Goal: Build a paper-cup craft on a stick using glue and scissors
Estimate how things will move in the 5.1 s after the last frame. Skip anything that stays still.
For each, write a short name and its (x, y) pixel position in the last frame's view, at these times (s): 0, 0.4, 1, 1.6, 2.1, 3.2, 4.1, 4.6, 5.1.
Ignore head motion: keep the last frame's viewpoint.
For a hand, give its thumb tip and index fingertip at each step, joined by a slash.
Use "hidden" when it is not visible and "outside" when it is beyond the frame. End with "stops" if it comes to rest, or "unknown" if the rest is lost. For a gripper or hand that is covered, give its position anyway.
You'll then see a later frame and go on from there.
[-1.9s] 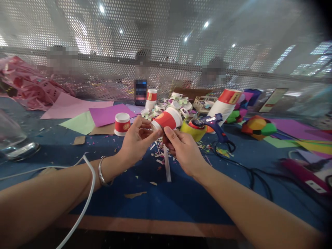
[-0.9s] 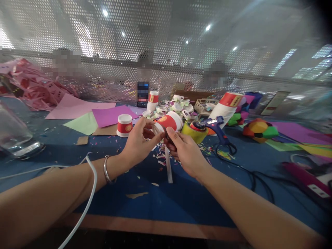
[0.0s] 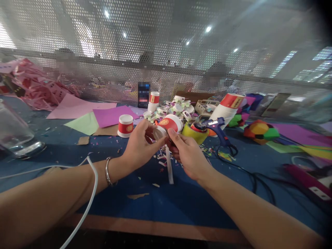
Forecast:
red and white paper cup: (170, 125) (166, 121) (173, 130) (177, 134) (179, 134) (176, 136) (171, 128) (168, 131) (167, 141)
small metal snips: hidden (170, 138) (190, 119) (193, 118) (197, 118) (191, 120) (188, 123) (180, 131) (183, 135)
white paper cup base: hidden hidden hidden hidden hidden hidden (160, 135) (156, 145) (151, 157)
left hand: (168, 137)/(156, 133) (161, 134)/(154, 125) (163, 141)/(168, 129) (168, 146)/(167, 133) (170, 145)/(169, 133) (169, 143)/(167, 140) (163, 128)/(159, 129) (160, 141)/(159, 139) (160, 150)/(160, 155)
right hand: (167, 129)/(170, 144) (167, 128)/(170, 144) (182, 122)/(186, 129) (181, 122)/(185, 126) (184, 121)/(187, 125) (183, 123)/(183, 128) (176, 130)/(178, 130) (172, 135)/(182, 140) (172, 142)/(178, 144)

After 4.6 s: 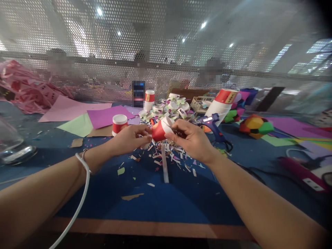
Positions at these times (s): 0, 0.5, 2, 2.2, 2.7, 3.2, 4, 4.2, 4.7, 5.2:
red and white paper cup: (161, 130) (160, 139) (169, 140) (167, 139) (166, 144) (168, 143) (171, 114) (200, 82) (228, 81) (225, 93)
small metal snips: (173, 129) (175, 133) (175, 127) (172, 129) (163, 135) (166, 130) (200, 110) (246, 75) (253, 91) (226, 104)
white paper cup base: (149, 144) (144, 157) (150, 130) (148, 130) (149, 129) (145, 125) (145, 126) (146, 126) (152, 132) (152, 132)
left hand: (154, 140)/(153, 138) (153, 149)/(153, 154) (153, 129)/(153, 123) (154, 130)/(151, 126) (151, 126)/(147, 123) (147, 122)/(146, 119) (150, 125)/(146, 121) (151, 126)/(148, 122) (156, 132)/(155, 128) (157, 131)/(155, 126)
right hand: (165, 134)/(175, 138) (164, 141)/(171, 142) (168, 131)/(174, 134) (166, 132)/(170, 137) (157, 141)/(163, 143) (161, 138)/(169, 136) (190, 113)/(193, 117) (225, 85)/(231, 93) (237, 93)/(244, 93) unknown

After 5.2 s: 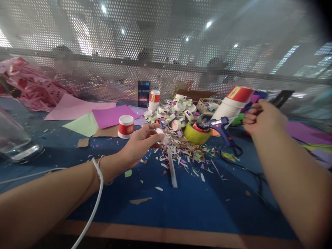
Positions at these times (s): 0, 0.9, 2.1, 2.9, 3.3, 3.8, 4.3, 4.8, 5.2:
small metal snips: (238, 108) (178, 136) (179, 140) (178, 141) (176, 141) (176, 140) (176, 140) (176, 141) (175, 142)
white paper cup base: (160, 135) (164, 132) (167, 135) stops
left hand: (166, 134)/(163, 129) (170, 134)/(166, 126) (173, 140)/(169, 130) (173, 140)/(168, 132) (173, 141)/(166, 135) (173, 142)/(165, 135) (174, 143)/(165, 136) (173, 143)/(164, 134) (176, 147)/(165, 134)

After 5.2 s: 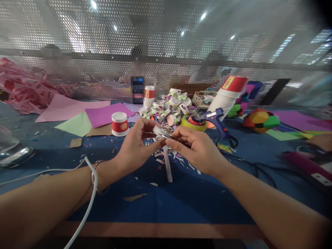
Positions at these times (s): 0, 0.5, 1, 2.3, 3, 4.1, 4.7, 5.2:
small metal snips: (167, 136) (167, 134) (168, 135) (172, 128) (170, 131) stops
left hand: (168, 141)/(157, 128) (165, 136)/(164, 127) (164, 137)/(160, 124) (163, 136)/(159, 120) (167, 145)/(159, 128) (163, 130)/(159, 121) (165, 133)/(161, 127) (165, 133)/(161, 126)
right hand: (165, 141)/(174, 146) (166, 141)/(176, 145) (167, 141)/(175, 145) (170, 134)/(176, 138) (166, 141)/(169, 136) (168, 141)/(171, 140) (168, 140)/(177, 146) (167, 142)/(179, 147)

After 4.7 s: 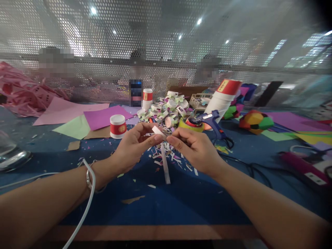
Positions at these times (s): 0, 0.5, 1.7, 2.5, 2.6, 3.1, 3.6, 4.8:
red and white paper cup: (118, 127) (118, 127) (118, 127) (118, 127) (118, 127) (118, 127) hidden (163, 128)
small metal snips: (168, 136) (167, 135) (166, 134) (173, 131) (173, 131) (170, 132) (170, 134) (183, 128)
white paper cup base: (158, 132) (158, 131) (157, 131) (149, 142) (149, 146) (148, 144) (149, 147) (149, 147)
left hand: (162, 135)/(158, 129) (161, 135)/(158, 128) (163, 137)/(157, 129) (155, 147)/(155, 136) (156, 151)/(155, 142) (150, 150)/(156, 133) (138, 125)/(138, 112) (158, 130)/(155, 121)
right hand: (165, 142)/(174, 148) (164, 144)/(176, 149) (164, 144)/(175, 149) (168, 135)/(175, 141) (168, 137)/(175, 142) (166, 141)/(174, 142) (165, 140)/(174, 142) (171, 131)/(175, 134)

